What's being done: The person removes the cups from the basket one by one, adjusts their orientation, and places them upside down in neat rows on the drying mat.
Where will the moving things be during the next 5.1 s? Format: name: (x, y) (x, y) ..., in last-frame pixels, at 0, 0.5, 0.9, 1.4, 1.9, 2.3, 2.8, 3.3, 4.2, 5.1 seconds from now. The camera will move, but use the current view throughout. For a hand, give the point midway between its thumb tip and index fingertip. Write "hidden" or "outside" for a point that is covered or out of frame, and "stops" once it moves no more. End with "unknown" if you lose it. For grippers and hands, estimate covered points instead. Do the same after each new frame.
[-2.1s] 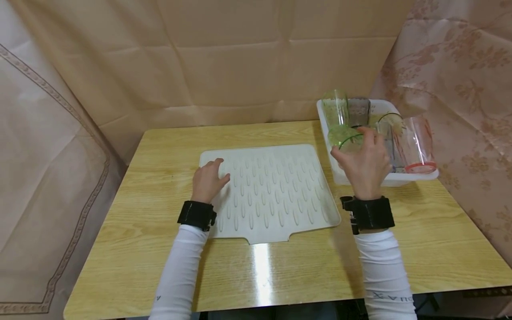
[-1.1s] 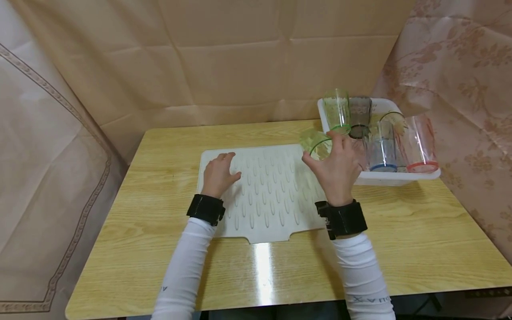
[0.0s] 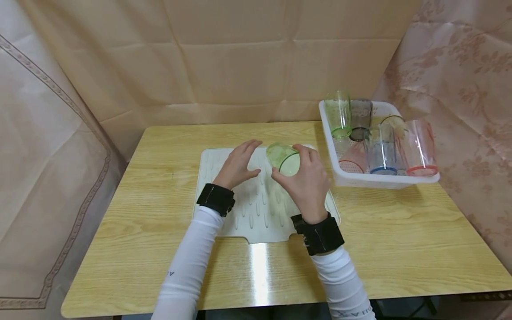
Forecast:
green translucent cup: (284, 159) (275, 163) (274, 166) (273, 165) (271, 164) (267, 160) (262, 160) (260, 162) (260, 166) (259, 167)
right hand: (285, 158) (276, 161) (275, 164) (275, 162) (276, 162) (271, 157) (262, 162) (264, 169) (263, 171) (260, 172)

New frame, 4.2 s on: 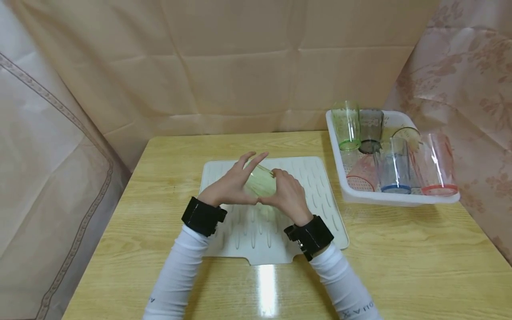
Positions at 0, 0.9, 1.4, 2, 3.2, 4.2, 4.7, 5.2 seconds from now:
green translucent cup: (262, 181) (262, 182) (263, 185) (259, 187) (239, 178) (221, 167) stops
left hand: (265, 176) (269, 169) (267, 177) (266, 180) (240, 165) (226, 154) stops
right hand: (265, 185) (262, 187) (262, 189) (259, 191) (273, 193) (277, 195) stops

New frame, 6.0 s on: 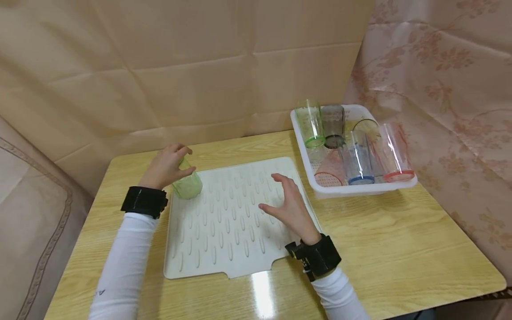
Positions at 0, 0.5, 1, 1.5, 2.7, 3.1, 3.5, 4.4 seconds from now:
left hand: (194, 162) (196, 162) (179, 171) (167, 191) (175, 212) (176, 215) stops
right hand: (267, 190) (290, 181) (312, 179) (343, 166) (399, 160) (399, 163) (398, 163) (405, 155)

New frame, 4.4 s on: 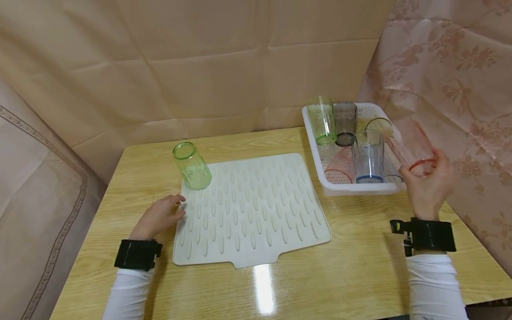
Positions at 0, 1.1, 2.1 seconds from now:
pink translucent cup: (412, 148) (404, 130) (356, 116)
right hand: (419, 155) (411, 134) (364, 118)

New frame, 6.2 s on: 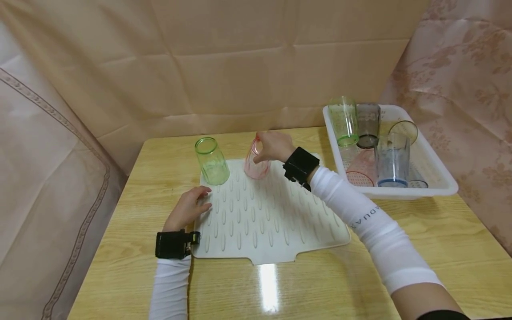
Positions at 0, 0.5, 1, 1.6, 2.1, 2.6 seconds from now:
right hand: (256, 151) (255, 146) (254, 144) (252, 142) (253, 141) (268, 140)

